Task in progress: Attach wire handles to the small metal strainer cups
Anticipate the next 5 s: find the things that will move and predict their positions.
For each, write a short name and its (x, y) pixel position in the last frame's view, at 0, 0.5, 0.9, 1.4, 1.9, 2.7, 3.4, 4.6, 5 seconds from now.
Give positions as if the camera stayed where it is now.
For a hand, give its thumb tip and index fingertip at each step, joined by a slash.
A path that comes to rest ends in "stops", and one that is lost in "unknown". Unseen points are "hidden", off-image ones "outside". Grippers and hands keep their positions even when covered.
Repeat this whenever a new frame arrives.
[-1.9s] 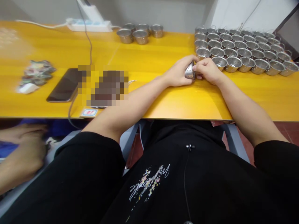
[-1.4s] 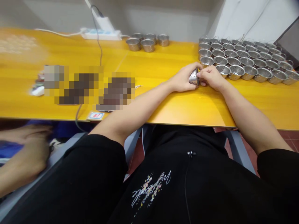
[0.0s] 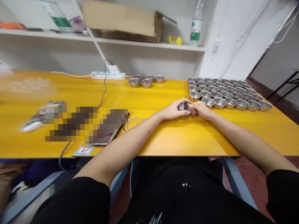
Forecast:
left hand: (190, 115)/(191, 105) (190, 116)/(191, 107) (189, 116)/(191, 106) (188, 116)/(191, 106) (187, 116)/(191, 106) (187, 116)/(191, 106) (188, 116)/(191, 106) (190, 110)/(188, 103) (187, 106)/(185, 103)
right hand: (185, 105)/(195, 113) (185, 109)/(194, 114) (185, 108)/(193, 113) (185, 110)/(193, 114) (185, 109)/(193, 113) (185, 109)/(193, 113) (183, 110)/(190, 116) (186, 103)/(185, 103) (186, 101)/(187, 101)

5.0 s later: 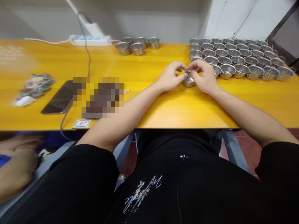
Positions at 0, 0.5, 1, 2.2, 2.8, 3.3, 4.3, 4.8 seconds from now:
left hand: (187, 77)/(185, 72) (186, 80)/(187, 75) (189, 80)/(188, 79) (189, 87)/(187, 84) (190, 89)/(186, 85) (191, 90)/(186, 82) (188, 93)/(193, 69) (189, 94)/(199, 67)
right hand: (186, 69)/(187, 70) (188, 72)/(187, 74) (186, 73)/(189, 76) (183, 76)/(188, 73) (185, 72)/(189, 74) (184, 72)/(189, 72) (184, 75)/(189, 74) (183, 78)/(186, 74)

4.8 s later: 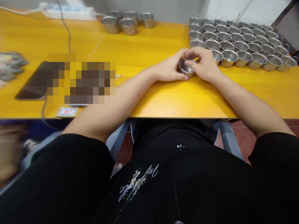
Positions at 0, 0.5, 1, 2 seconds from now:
perforated steel strainer cup: (187, 68) (188, 68) (189, 68) (199, 60)
thin curved wire handle: (189, 60) (189, 61) (189, 60) (200, 50)
left hand: (187, 82)/(199, 53) (189, 81)/(201, 49) (189, 81)/(201, 44) (187, 82)/(196, 49)
right hand: (180, 64)/(184, 60) (179, 65)/(184, 64) (180, 65)/(185, 65) (197, 51)/(198, 51)

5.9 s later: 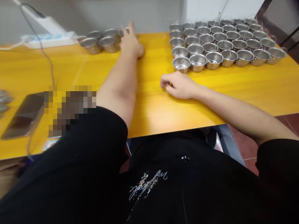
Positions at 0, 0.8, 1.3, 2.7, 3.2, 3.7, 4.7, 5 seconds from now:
perforated steel strainer cup: (126, 35) (153, 81) (153, 84) (149, 89) stops
thin curved wire handle: hidden (97, 104) (97, 100) hidden (180, 46) (168, 54) (173, 52) (173, 50)
left hand: (149, 35)/(132, 24) (156, 76)/(161, 64) (111, 97)/(100, 95) unknown
right hand: (168, 88)/(162, 89) (168, 82)/(165, 82) (166, 84)/(165, 85) (157, 76)/(159, 73) (173, 42)/(177, 61) (170, 51)/(174, 64) (169, 46)/(173, 56) (168, 51)/(173, 61)

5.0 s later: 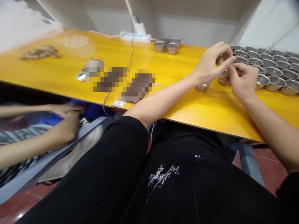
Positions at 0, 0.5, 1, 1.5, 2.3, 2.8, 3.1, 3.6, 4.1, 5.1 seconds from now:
perforated steel strainer cup: (202, 86) (202, 86) (202, 86) (202, 86) (202, 86) (202, 86) (202, 86) (202, 86) (202, 86) (208, 82)
thin curved wire handle: (232, 63) (231, 65) (233, 65) (233, 63) (233, 60) (234, 63) (234, 64) (230, 64) (227, 69) (226, 71)
left hand: (235, 54)/(229, 63) (237, 57)/(232, 64) (233, 59)/(234, 64) (243, 60)/(237, 67) (237, 49)/(235, 63) (239, 56)/(235, 71) (243, 56)/(235, 71) (244, 48)/(238, 64) (224, 44)/(220, 53) (203, 96)/(208, 79)
right hand: (225, 63)/(223, 72) (223, 69)/(222, 76) (227, 63)/(226, 70) (223, 67)/(222, 77) (227, 63)/(227, 72) (220, 76)/(222, 84) (222, 66)/(229, 79) (225, 71)/(221, 74) (228, 58)/(225, 70) (229, 58)/(225, 75)

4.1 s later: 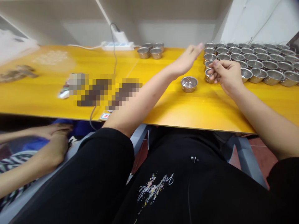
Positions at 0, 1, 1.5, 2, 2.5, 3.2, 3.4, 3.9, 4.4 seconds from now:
perforated steel strainer cup: (189, 84) (194, 83) (194, 81) (196, 83) (196, 83) stops
thin curved wire handle: (212, 67) (210, 69) (207, 72) (205, 76) (203, 78) (201, 80) stops
left hand: (205, 44)/(203, 51) (193, 96)/(196, 79) (194, 93)/(196, 81) (195, 95)/(201, 80) (197, 95)/(200, 82) stops
right hand: (210, 57)/(210, 68) (210, 57)/(210, 73) (206, 56)/(207, 77) (201, 68)/(207, 81) (199, 72)/(204, 83) (196, 80)/(207, 86) (196, 82)/(207, 87) (195, 84)/(206, 89) (194, 84)/(209, 88)

